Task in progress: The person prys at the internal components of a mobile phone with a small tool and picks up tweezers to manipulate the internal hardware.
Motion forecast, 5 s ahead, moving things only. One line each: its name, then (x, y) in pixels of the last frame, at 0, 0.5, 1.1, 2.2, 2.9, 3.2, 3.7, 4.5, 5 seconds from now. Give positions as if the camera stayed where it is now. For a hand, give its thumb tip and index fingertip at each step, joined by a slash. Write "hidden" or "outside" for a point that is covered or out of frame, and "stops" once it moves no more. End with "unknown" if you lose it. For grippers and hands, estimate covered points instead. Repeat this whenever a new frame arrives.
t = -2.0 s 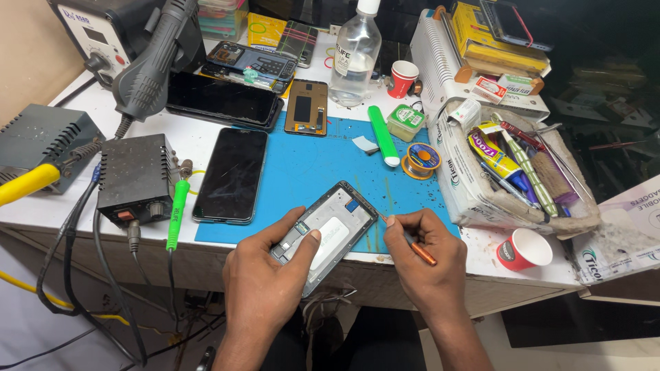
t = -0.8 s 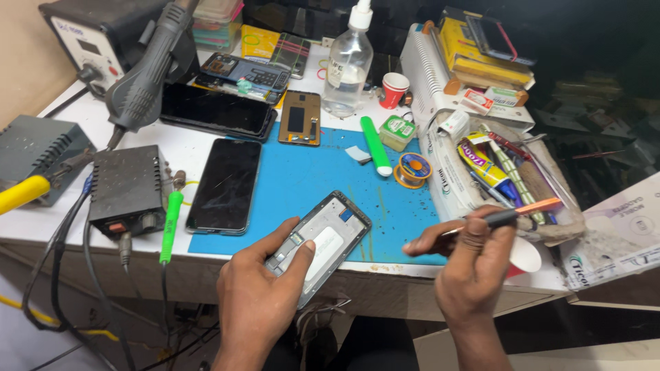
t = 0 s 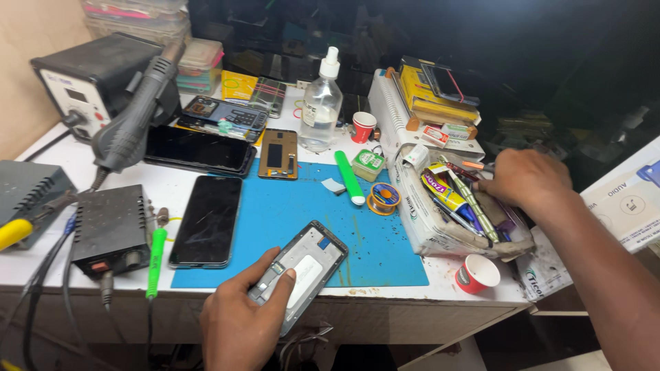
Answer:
orange and black craft knife: (478, 167) (526, 120) (370, 321) outside stops
silver metal tweezers: (495, 165) (499, 133) (386, 224) (387, 245) (392, 250) (387, 245) (389, 247) stops
right hand: (479, 189)/(503, 184) (491, 122)/(480, 142) (403, 212)/(388, 224) (361, 242)/(373, 229) (358, 242)/(370, 245) (356, 240)/(367, 241) (358, 241)/(371, 243) stops

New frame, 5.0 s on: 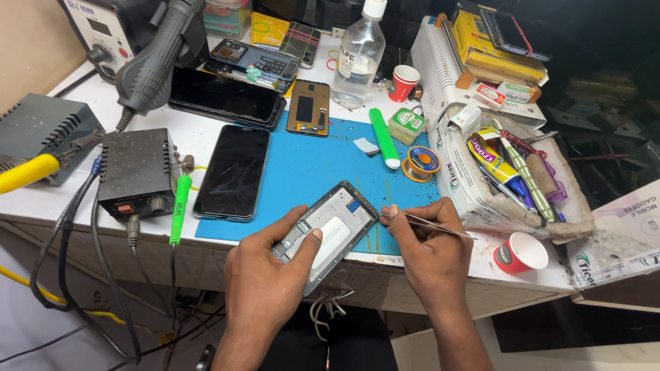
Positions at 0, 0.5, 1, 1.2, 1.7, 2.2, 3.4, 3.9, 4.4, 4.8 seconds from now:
opened phone frame with silver interior: (327, 235) (330, 237) (328, 234) (328, 234) (327, 237) (327, 237) (327, 240) (325, 239) (327, 241) (340, 219)
orange and black craft knife: (328, 362) (328, 362) (328, 362) (328, 362) (328, 362) (328, 362) hidden hidden hidden (498, 271)
silver metal tweezers: (432, 225) (436, 227) (435, 223) (452, 219) (381, 211) (394, 189) (552, 156) stops
left hand: (317, 236)/(296, 214) (321, 234)/(301, 210) (319, 233)/(299, 210) (319, 234)/(299, 212) (319, 233)/(299, 210) (319, 234)/(298, 210) (320, 235)/(300, 207) (317, 238)/(296, 219) (317, 245)/(293, 225) (350, 259)/(322, 186)
right hand: (394, 212)/(407, 217) (396, 211)/(408, 217) (396, 210)/(409, 217) (412, 204)/(421, 204) (387, 224)/(388, 213) (407, 212)/(412, 192) (398, 322)/(397, 317) unknown

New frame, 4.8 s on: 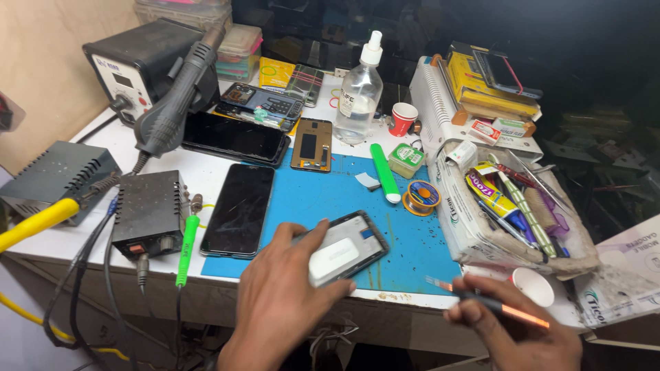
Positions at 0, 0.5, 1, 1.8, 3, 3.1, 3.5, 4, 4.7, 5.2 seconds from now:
opened phone frame with silver interior: (340, 249) (350, 237) (348, 237) (347, 236) (345, 236) (345, 237) (346, 237) (345, 235) (346, 238) (349, 239)
orange and black craft knife: (490, 303) (442, 259) (423, 256) (408, 251) (403, 246) (403, 245) (411, 253) (401, 237) (413, 245) (418, 244)
left hand: (350, 289)/(323, 218) (354, 270)/(334, 212) stops
right hand: (471, 301)/(473, 283) (417, 240)/(425, 238) (406, 243)/(411, 240) (394, 241)/(405, 239) (392, 238)/(400, 232) (389, 237)/(399, 231) (395, 238)/(404, 229) (392, 235)/(394, 221) (398, 241)/(401, 231) (403, 234)/(405, 234)

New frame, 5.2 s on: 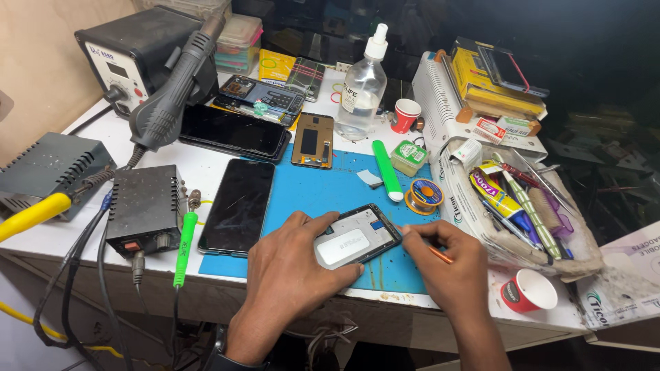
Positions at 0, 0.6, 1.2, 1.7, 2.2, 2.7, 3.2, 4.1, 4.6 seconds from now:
orange and black craft knife: (428, 246) (433, 250) (415, 228) (433, 222) (443, 224) (444, 216) (444, 207) (420, 223) (451, 214)
right hand: (407, 233)/(409, 233) (413, 234)/(414, 237) (399, 217)/(400, 221) (410, 203)/(406, 194) (425, 200)/(423, 214) (428, 204)/(429, 192) (432, 207)/(428, 199) (400, 218)/(404, 221) (436, 206)/(420, 212)

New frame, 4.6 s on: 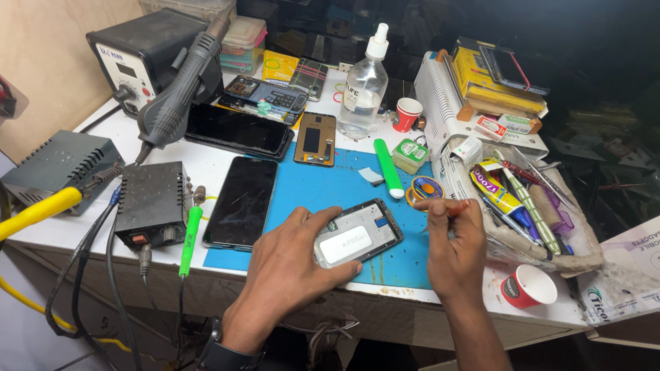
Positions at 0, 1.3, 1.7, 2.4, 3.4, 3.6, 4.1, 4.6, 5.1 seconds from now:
orange and black craft knife: (450, 211) (430, 234) (432, 228) (414, 224) (434, 204) (422, 218) (426, 232) (424, 232) (421, 229)
left hand: (355, 269)/(336, 209) (351, 284)/(337, 215) (352, 286)/(336, 216) (353, 281)/(337, 214) (349, 284)/(335, 214) (350, 281)/(336, 211) (352, 282)/(338, 216) stops
right hand: (435, 203)/(420, 210) (406, 223)/(408, 221) (410, 221)/(411, 218) (394, 219)/(396, 206) (420, 202)/(418, 187) (411, 209)/(415, 195) (408, 222)/(409, 224) (408, 222)/(407, 225) (407, 221)/(403, 224)

